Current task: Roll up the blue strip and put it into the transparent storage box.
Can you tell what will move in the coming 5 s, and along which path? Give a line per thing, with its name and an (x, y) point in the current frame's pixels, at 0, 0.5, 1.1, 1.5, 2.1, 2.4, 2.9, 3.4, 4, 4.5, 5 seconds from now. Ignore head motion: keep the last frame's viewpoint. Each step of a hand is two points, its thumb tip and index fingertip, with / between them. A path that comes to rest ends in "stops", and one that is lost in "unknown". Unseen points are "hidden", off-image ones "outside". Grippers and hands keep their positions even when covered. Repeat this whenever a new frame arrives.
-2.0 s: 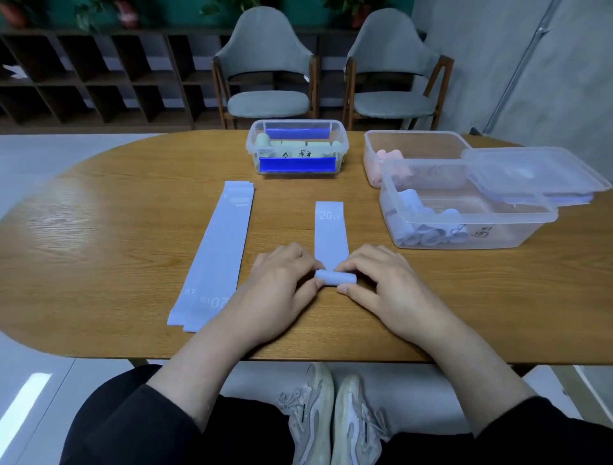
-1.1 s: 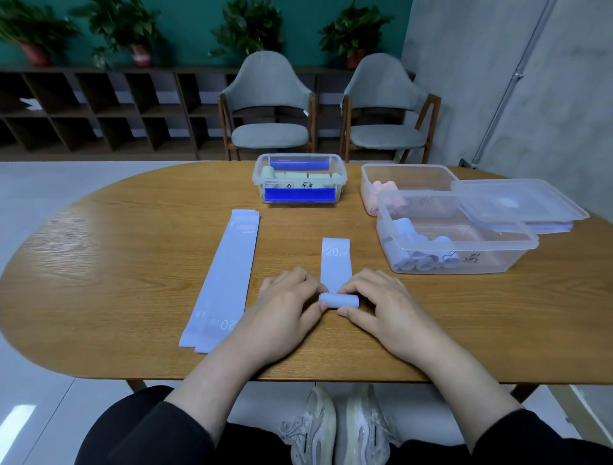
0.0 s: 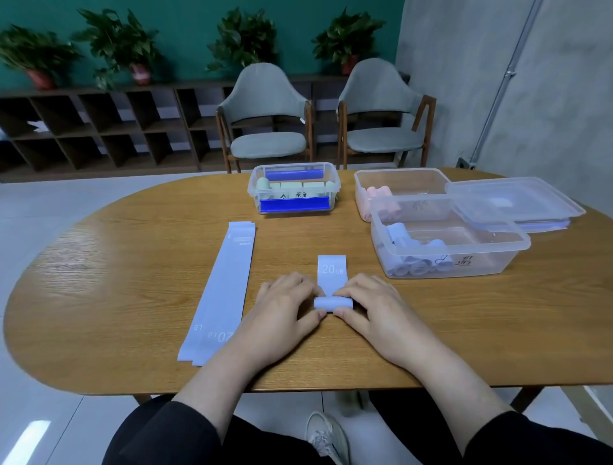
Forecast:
blue elastic strip: (332, 298) (332, 299) (331, 300) (330, 301) (327, 293) (331, 287) (340, 284) (366, 255) (439, 190) (416, 225) (415, 230)
left hand: (325, 309)/(325, 299) (324, 306)/(325, 296) (324, 311)/(323, 297) (325, 308)/(324, 297) (321, 289)/(322, 281) (330, 296)/(327, 278) (336, 290)/(342, 264) (357, 249)/(361, 229) (381, 203)/(385, 200) (379, 217)/(382, 205) (380, 216)/(381, 205)
right hand: (332, 310)/(333, 300) (334, 314)/(334, 298) (335, 311)/(330, 298) (334, 312)/(330, 300) (337, 289)/(334, 290) (330, 298)/(328, 276) (338, 294)/(338, 275) (368, 263)/(366, 242) (439, 193)/(443, 192) (423, 220)/(433, 212) (406, 226)/(421, 231)

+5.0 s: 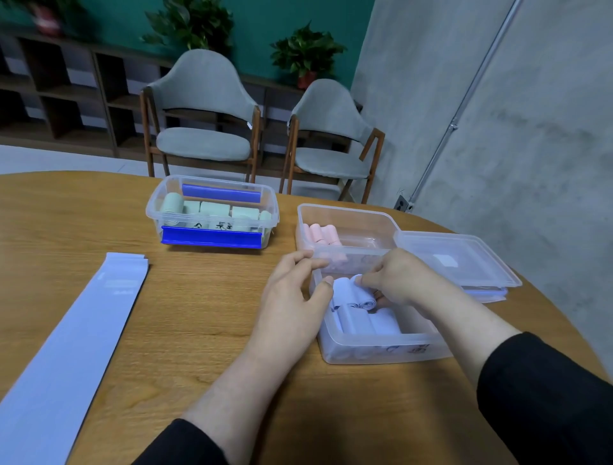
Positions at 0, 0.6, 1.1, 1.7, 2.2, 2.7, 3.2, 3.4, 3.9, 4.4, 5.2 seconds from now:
rolled blue strip: (385, 323) (385, 323) (386, 322) (388, 295) (383, 294) (386, 295) (384, 288) stops
rolled blue strip: (357, 322) (357, 322) (357, 322) (357, 322) (357, 322) (357, 322) (360, 321) (357, 322) (356, 321) (376, 318) (359, 323)
right hand: (353, 284)/(368, 289) (370, 271)/(389, 289) (383, 329)/(406, 333) (392, 288)/(404, 293) (377, 287)/(390, 305) (375, 287)/(396, 309) (366, 320)/(397, 328) (360, 326)/(387, 327) (353, 323)/(372, 332) (372, 315)/(390, 313) (361, 324)/(384, 328)

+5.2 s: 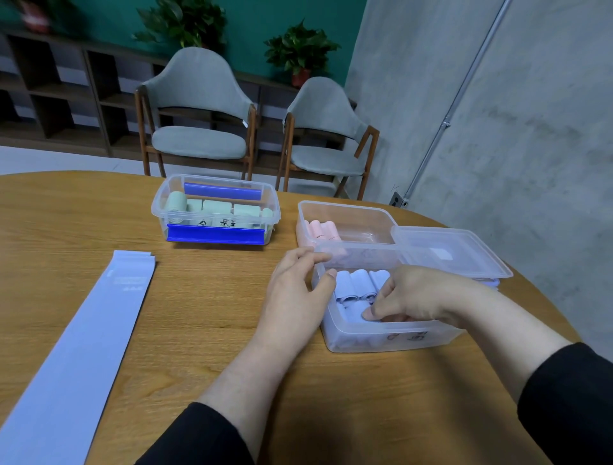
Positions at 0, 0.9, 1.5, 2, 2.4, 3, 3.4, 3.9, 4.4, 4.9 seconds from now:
blue elastic strip: (92, 346) (92, 346) (90, 372) (159, 352) (222, 346) (228, 354) (227, 351) (228, 350) (229, 348) (230, 345)
left hand: (329, 270)/(330, 255) (305, 225)/(312, 241) (52, 399)/(66, 370) (147, 386)/(130, 374) (228, 355)/(217, 323) outside outside outside (220, 461)/(210, 451) (221, 439)/(213, 429)
right hand: (363, 315)/(384, 318) (347, 228)/(361, 267) outside (213, 438)/(211, 434) (259, 457)/outside outside outside (240, 461)/outside (237, 450)/(241, 445) (240, 433)/(238, 428)

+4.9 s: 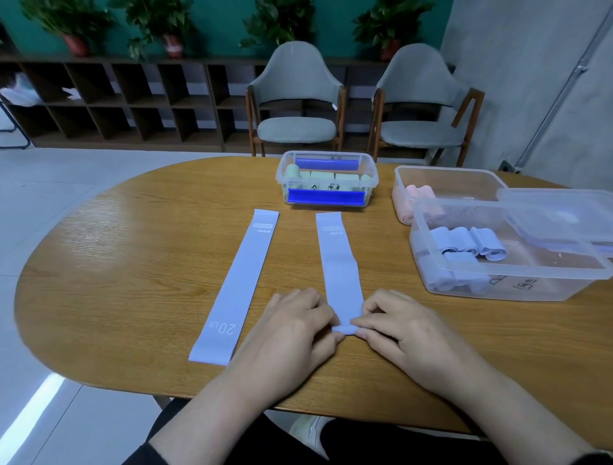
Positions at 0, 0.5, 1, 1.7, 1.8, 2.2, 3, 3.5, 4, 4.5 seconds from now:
blue elastic strip: (342, 278) (341, 277) (344, 282) (347, 289) (347, 291) (346, 295) (346, 303) (346, 304) stops
left hand: (343, 332)/(336, 328) (344, 328)/(339, 318) (342, 327)/(338, 311) (340, 316)/(340, 311) (343, 324)/(339, 309) (342, 325)/(338, 308) (340, 322)/(338, 310) (340, 319)/(338, 301) (340, 320)/(340, 305) (337, 315)/(338, 301)
right hand: (358, 328)/(354, 330) (355, 320)/(352, 320) (354, 318)/(351, 320) (354, 321)/(355, 318) (356, 318)/(355, 320) (355, 319)/(354, 316) (354, 321)/(351, 308) (355, 322)/(355, 312) (354, 321)/(351, 309) (355, 315)/(350, 308)

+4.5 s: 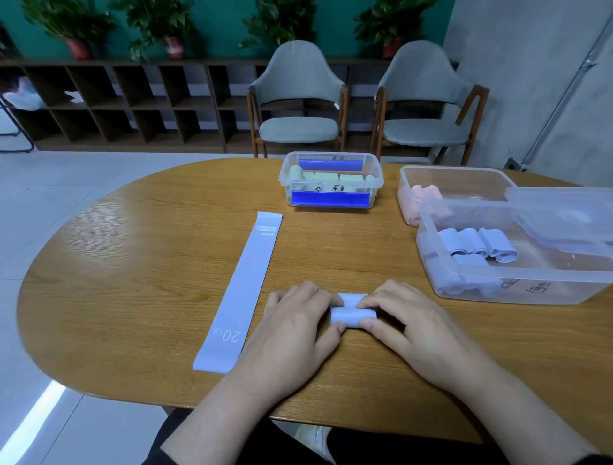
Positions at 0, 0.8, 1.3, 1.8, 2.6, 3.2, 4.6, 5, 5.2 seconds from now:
blue elastic strip: (352, 314) (348, 294) (367, 284) (386, 275) (520, 259) (496, 264) stops
left hand: (344, 322)/(345, 306) (350, 305)/(341, 284) (362, 290)/(366, 264) (374, 268)/(379, 240) (452, 262)/(450, 241) (453, 261)/(450, 239) (455, 261)/(451, 239) (453, 261)/(451, 240) (451, 258)/(449, 232)
right hand: (363, 321)/(357, 313) (353, 307)/(346, 285) (365, 294)/(365, 274) (394, 286)/(389, 266) (531, 262)/(554, 256) (495, 267)/(516, 264) (489, 243)/(514, 255) (502, 247)/(524, 257) (509, 240)/(528, 257)

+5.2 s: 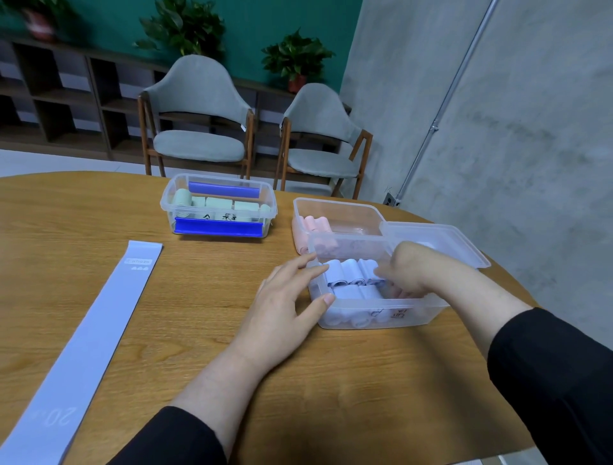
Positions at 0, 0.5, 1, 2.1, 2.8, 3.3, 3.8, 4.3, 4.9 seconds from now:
blue elastic strip: (93, 340) (93, 340) (120, 339) (96, 342) (100, 336) (99, 334) (104, 335) (104, 340) (110, 348)
left hand: (329, 293)/(329, 267) (100, 267)/(117, 260) (102, 349)/(106, 317) (58, 446)/(55, 445) (62, 431)/(61, 430) (63, 419)/(65, 420) (65, 419)/(74, 406) (70, 421)/(76, 403) (63, 416)/(80, 401)
right hand: (379, 271)/(393, 286) (187, 313)/(189, 321) (132, 357)/(134, 324) (86, 446)/(86, 451) (81, 427)/(88, 434) (81, 417)/(93, 412) (85, 411)/(95, 413) (85, 413)/(96, 409) (87, 420)/(99, 403)

